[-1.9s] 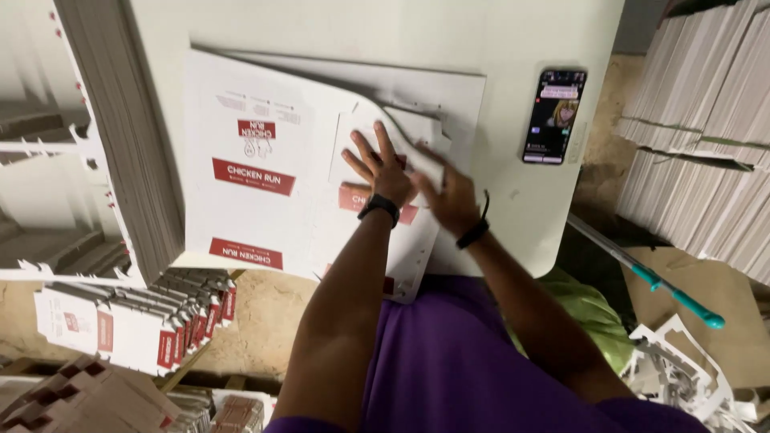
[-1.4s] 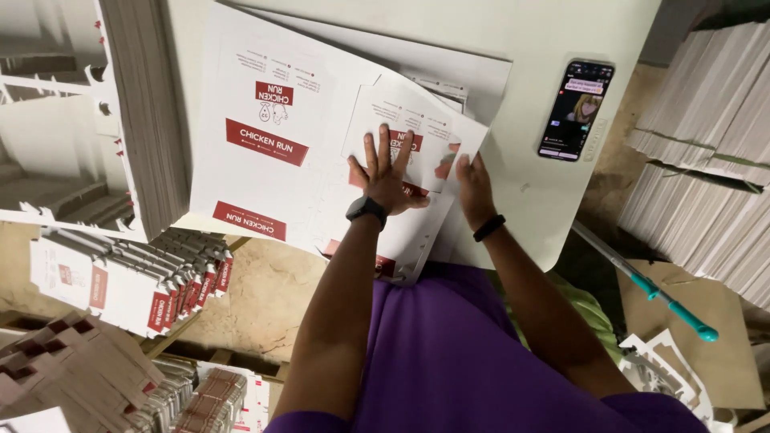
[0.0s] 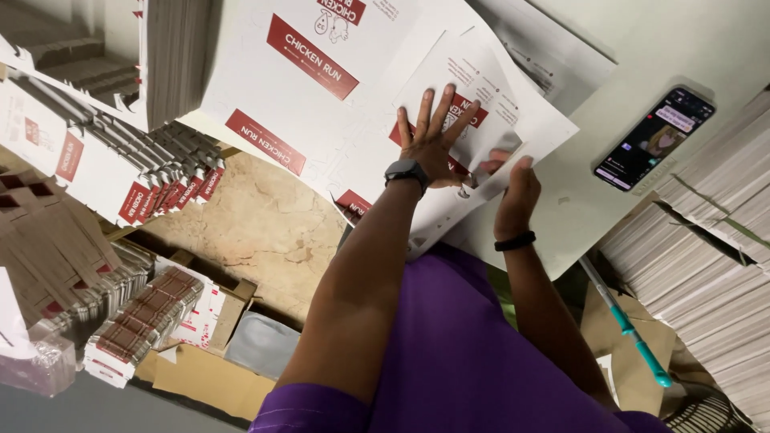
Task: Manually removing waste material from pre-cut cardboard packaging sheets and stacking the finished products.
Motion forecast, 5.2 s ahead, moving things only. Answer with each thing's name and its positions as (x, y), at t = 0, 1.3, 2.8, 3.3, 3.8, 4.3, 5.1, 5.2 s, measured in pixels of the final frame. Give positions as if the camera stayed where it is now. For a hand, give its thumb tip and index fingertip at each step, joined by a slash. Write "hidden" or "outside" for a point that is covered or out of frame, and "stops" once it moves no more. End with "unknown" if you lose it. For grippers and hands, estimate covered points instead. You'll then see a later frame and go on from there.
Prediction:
bunch of large die-cut Chicken Run cardboard sheets: (371, 106) (365, 100) (343, 95) (327, 63) (338, 78) (345, 90) (311, 88) (342, 80)
left hand: (472, 185)/(477, 104) (458, 181)/(464, 99) (400, 68)/(397, 59) (330, 108)/(321, 103) (343, 138)/(315, 142) (360, 75)/(338, 81) (333, 60)/(310, 67) (386, 47)/(378, 21)
right hand: (533, 157)/(496, 154) (476, 169)/(492, 155) (373, 110)/(373, 137) (376, 113)/(375, 136) (377, 115)/(374, 143) (353, 125)/(370, 144) (363, 151)/(366, 165) (351, 130)/(360, 158)

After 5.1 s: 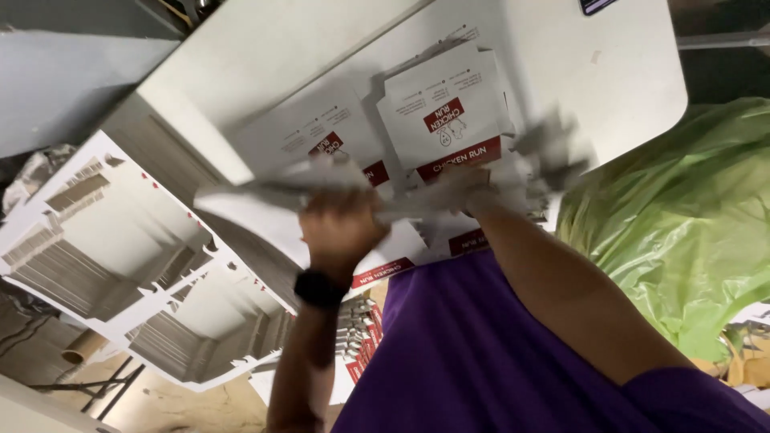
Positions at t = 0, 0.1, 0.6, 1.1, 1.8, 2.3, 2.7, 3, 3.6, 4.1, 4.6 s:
bunch of large die-cut Chicken Run cardboard sheets: (379, 223) (385, 192) (394, 172) (402, 171) (415, 170) (416, 172) (416, 169) (414, 168) (414, 160) (413, 162) (420, 154)
left hand: (372, 197)/(366, 214) (383, 147)/(365, 143) (407, 245)/(407, 254) unknown
right hand: (440, 197)/(452, 203) (419, 199)/(444, 206) (421, 201)/(446, 204) (437, 203)/(445, 206) (462, 246)/(484, 238) (459, 244)/(480, 237) (475, 248)/(506, 245) (474, 253)/(507, 246) (466, 246)/(496, 245) (470, 252)/(501, 229) (473, 240)/(496, 230)

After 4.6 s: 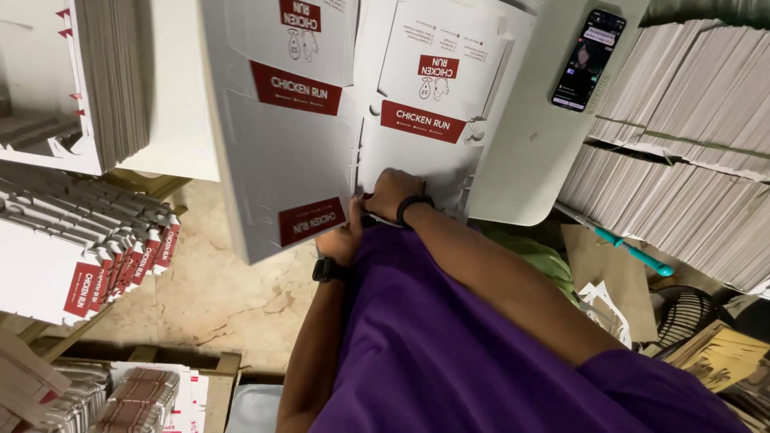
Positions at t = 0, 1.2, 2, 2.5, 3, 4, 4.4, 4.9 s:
bunch of large die-cut Chicken Run cardboard sheets: (359, 102) (355, 97) (353, 99) (354, 103) (362, 111) (363, 117) stops
left hand: (356, 202)/(336, 206) (346, 203)/(339, 226) (391, 231)/(386, 222) (432, 235)/(432, 226) (442, 239)/(440, 233) (442, 241)/(441, 230) (438, 240)/(435, 228) (430, 221)/(422, 216)
right hand: (356, 202)/(381, 206) (462, 199)/(464, 204) (451, 227)/(466, 226) (447, 224)/(459, 217) (469, 209)/(456, 214) (464, 220)/(455, 211) stops

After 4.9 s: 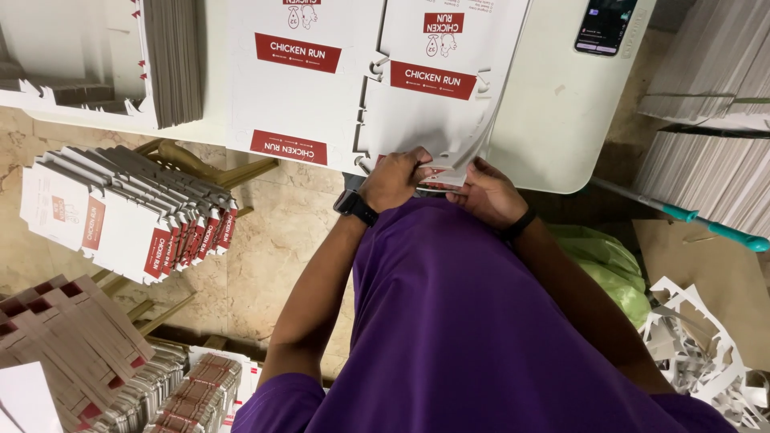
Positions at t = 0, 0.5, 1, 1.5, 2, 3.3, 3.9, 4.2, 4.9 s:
left hand: (435, 169)/(429, 166) (442, 177)/(435, 171) (430, 164)/(428, 158) (436, 171)/(429, 165) (441, 196)/(438, 179) (391, 183)/(390, 183) (383, 178)/(390, 176) (386, 183)/(393, 180) (477, 148)/(466, 151)
right hand: (468, 163)/(461, 160) (470, 165)/(461, 157) (463, 179)/(460, 161) (476, 161)/(462, 162) (465, 175)/(461, 166) (469, 176)/(480, 166) (463, 177)/(473, 165) (461, 178)/(468, 161) (440, 181)/(463, 157)

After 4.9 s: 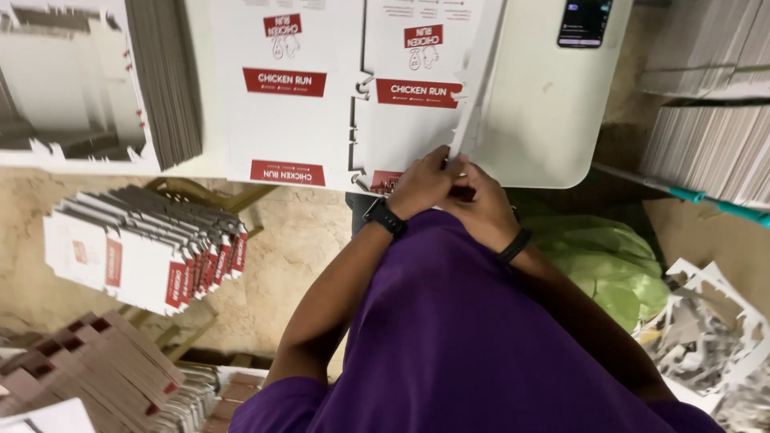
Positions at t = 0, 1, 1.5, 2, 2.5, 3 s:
bunch of large die-cut Chicken Run cardboard sheets: (349, 84) (346, 79) (349, 78) (343, 82) (291, 111) (291, 111)
bunch of Chicken Run box blanks: hidden (418, 95) (572, 102) (711, 164) (395, 141) outside
left hand: (464, 161)/(455, 163) (342, 136)/(356, 152) (427, 153)/(427, 165) (483, 165)/(451, 144) (335, 166)/(368, 149) outside
right hand: (431, 197)/(452, 170) (443, 161)/(451, 173) (611, 186)/(614, 212) (729, 267)/(750, 321) (511, 291)/(545, 293) (401, 203)/(394, 183)

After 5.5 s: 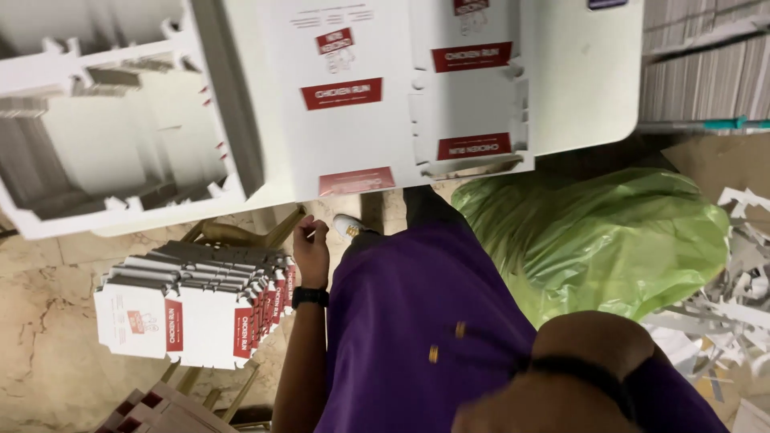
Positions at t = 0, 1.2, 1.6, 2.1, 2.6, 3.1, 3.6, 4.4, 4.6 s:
bunch of large die-cut Chicken Run cardboard sheets: (405, 78) (414, 81) (414, 77) (415, 57) (416, 50) (412, 32) (412, 39) (404, 22) (392, 13)
left hand: (321, 223)/(312, 220) (358, 188)/(361, 196) (354, 185)/(359, 193) (364, 163)/(365, 167) (364, 169)/(364, 180) (386, 95)/(372, 31) (401, 96)/(386, 9) (402, 97)/(385, 24) (404, 94)/(385, 13)
right hand: (517, 351)/outside (468, 175)/(462, 177) (472, 175)/(461, 175) (475, 148)/(467, 149) (476, 149)/(474, 153) (448, 73)/(459, 61) (389, 15)/(421, 16) outside/(399, 2) outside

